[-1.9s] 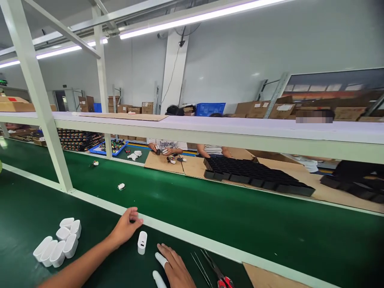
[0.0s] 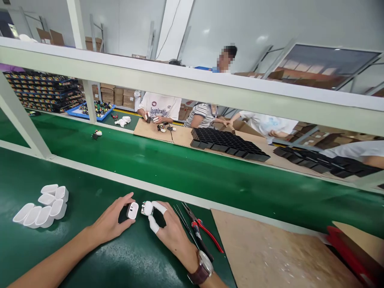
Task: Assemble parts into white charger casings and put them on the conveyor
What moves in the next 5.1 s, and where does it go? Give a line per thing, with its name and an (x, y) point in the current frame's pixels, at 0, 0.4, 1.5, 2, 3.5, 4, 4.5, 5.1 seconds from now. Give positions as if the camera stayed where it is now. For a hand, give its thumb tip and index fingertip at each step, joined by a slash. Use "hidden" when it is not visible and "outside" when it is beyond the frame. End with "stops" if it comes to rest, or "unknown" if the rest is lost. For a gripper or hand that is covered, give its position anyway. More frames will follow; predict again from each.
white charger casing: (133, 210) (132, 213) (135, 218) (137, 221) (139, 218) (138, 217) (137, 217) (143, 218)
white-capped circuit module: (147, 208) (126, 208) (134, 205) (136, 214) hidden hidden hidden hidden
metal tweezers: (185, 224) (185, 224) (185, 224) (185, 224) (166, 213) (149, 216) (159, 207) (172, 216)
left hand: (131, 216)/(132, 193) (132, 218)/(136, 197) (138, 227)/(140, 207) (134, 230)/(140, 202) (135, 224)/(141, 212) (135, 223)/(138, 205) (135, 225)/(139, 213) (132, 217)/(135, 215)
right hand: (154, 214)/(151, 202) (149, 223)/(143, 210) (148, 226)/(143, 227) (140, 227)/(133, 218) (178, 221)/(169, 218) (157, 222)/(154, 225) (167, 214)/(162, 211) (149, 218)/(147, 215)

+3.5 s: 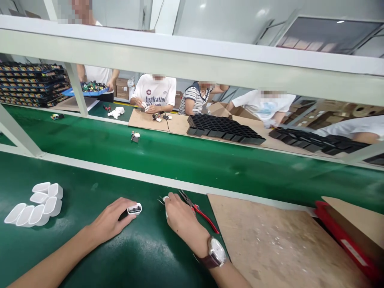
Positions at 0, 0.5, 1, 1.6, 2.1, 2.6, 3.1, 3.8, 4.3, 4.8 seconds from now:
white charger casing: (134, 210) (135, 209) (134, 208) (136, 208) (141, 156) (242, 179) stops
metal tweezers: (163, 202) (146, 206) (156, 197) (170, 204) stops
white charger casing: (52, 206) (52, 206) (52, 206) (52, 206) (52, 206) (62, 206) (69, 206) (106, 199) (126, 195) (126, 195)
left hand: (133, 214)/(138, 203) (133, 214)/(134, 196) (133, 215)/(136, 204) (129, 208)/(132, 206) (133, 157)/(131, 150) (100, 165)/(93, 149) (76, 207)/(69, 207) unknown
right hand: (175, 208)/(167, 205) (155, 210)/(151, 214) (164, 202)/(159, 200) (147, 207)/(145, 205) (142, 212)/(140, 208) (146, 210)/(138, 206) (144, 212)/(139, 208) (144, 202)/(139, 191) (145, 203)/(139, 195) (145, 213)/(141, 200)

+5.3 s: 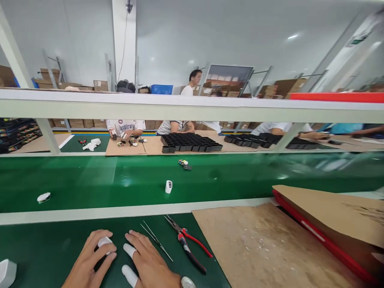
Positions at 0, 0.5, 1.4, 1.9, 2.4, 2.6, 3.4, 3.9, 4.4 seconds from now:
white charger casing: (106, 244) (107, 258) (105, 269) (105, 269) (100, 276) (99, 280) (95, 275) (89, 287) outside
white-capped circuit module: (44, 197) (44, 197) (127, 255) (130, 269) (105, 267) (108, 271) outside outside outside
left hand: (109, 252)/(116, 247) (105, 248)/(108, 225) (127, 232)/(120, 220) outside/(114, 250) (107, 283)/(113, 249) (106, 283)/(113, 247) (107, 282)/(107, 253) (110, 286)/(110, 258) (114, 287)/(114, 261)
right hand: (128, 269)/(124, 245) (131, 260)/(127, 241) (127, 261)/(129, 232) (132, 268)/(132, 245) (126, 270)/(118, 244) (130, 270)/(118, 255) (125, 271)/(115, 257) (122, 280)/(109, 267) (120, 286)/(112, 275)

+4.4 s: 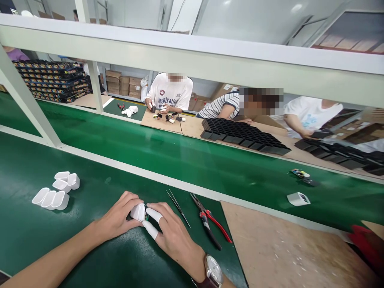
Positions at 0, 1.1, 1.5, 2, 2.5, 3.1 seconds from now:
white charger casing: (137, 213) (139, 212) (146, 204) (162, 170) (166, 161) (166, 161)
white charger casing: (73, 181) (73, 181) (73, 181) (73, 181) (98, 183) (128, 186)
left hand: (143, 220)/(146, 204) (141, 222)/(146, 201) (137, 211)/(141, 214) (139, 167)/(136, 166) (112, 159)/(111, 152) (128, 191)/(131, 183)
right hand: (150, 220)/(146, 211) (154, 208)/(147, 195) (154, 206)/(149, 194) (153, 206)/(148, 199) stops

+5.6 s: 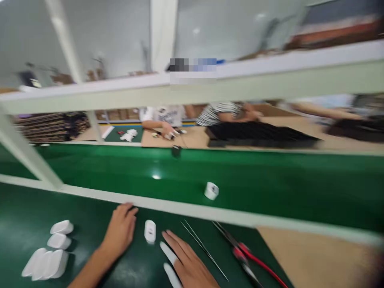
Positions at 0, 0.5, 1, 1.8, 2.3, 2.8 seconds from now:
right hand: (173, 264)/(161, 244) (166, 269)/(166, 249) (169, 264)/(163, 243) (171, 263)/(164, 243) (173, 264)/(162, 254) (170, 265)/(159, 247)

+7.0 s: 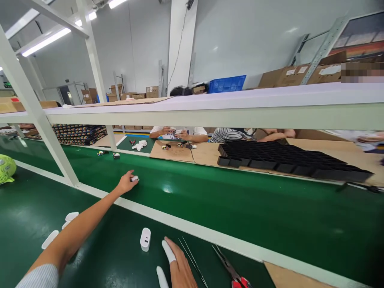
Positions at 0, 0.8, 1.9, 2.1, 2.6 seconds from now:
white charger casing: (145, 239) (145, 247) (144, 261) (148, 267) (151, 271)
white-capped circuit module: (134, 178) (152, 265) (140, 264) (139, 268) (142, 271)
left hand: (137, 182)/(136, 172) (141, 264)/(148, 234) (146, 271)/(147, 239) (147, 279)/(149, 239) (147, 284)/(149, 239)

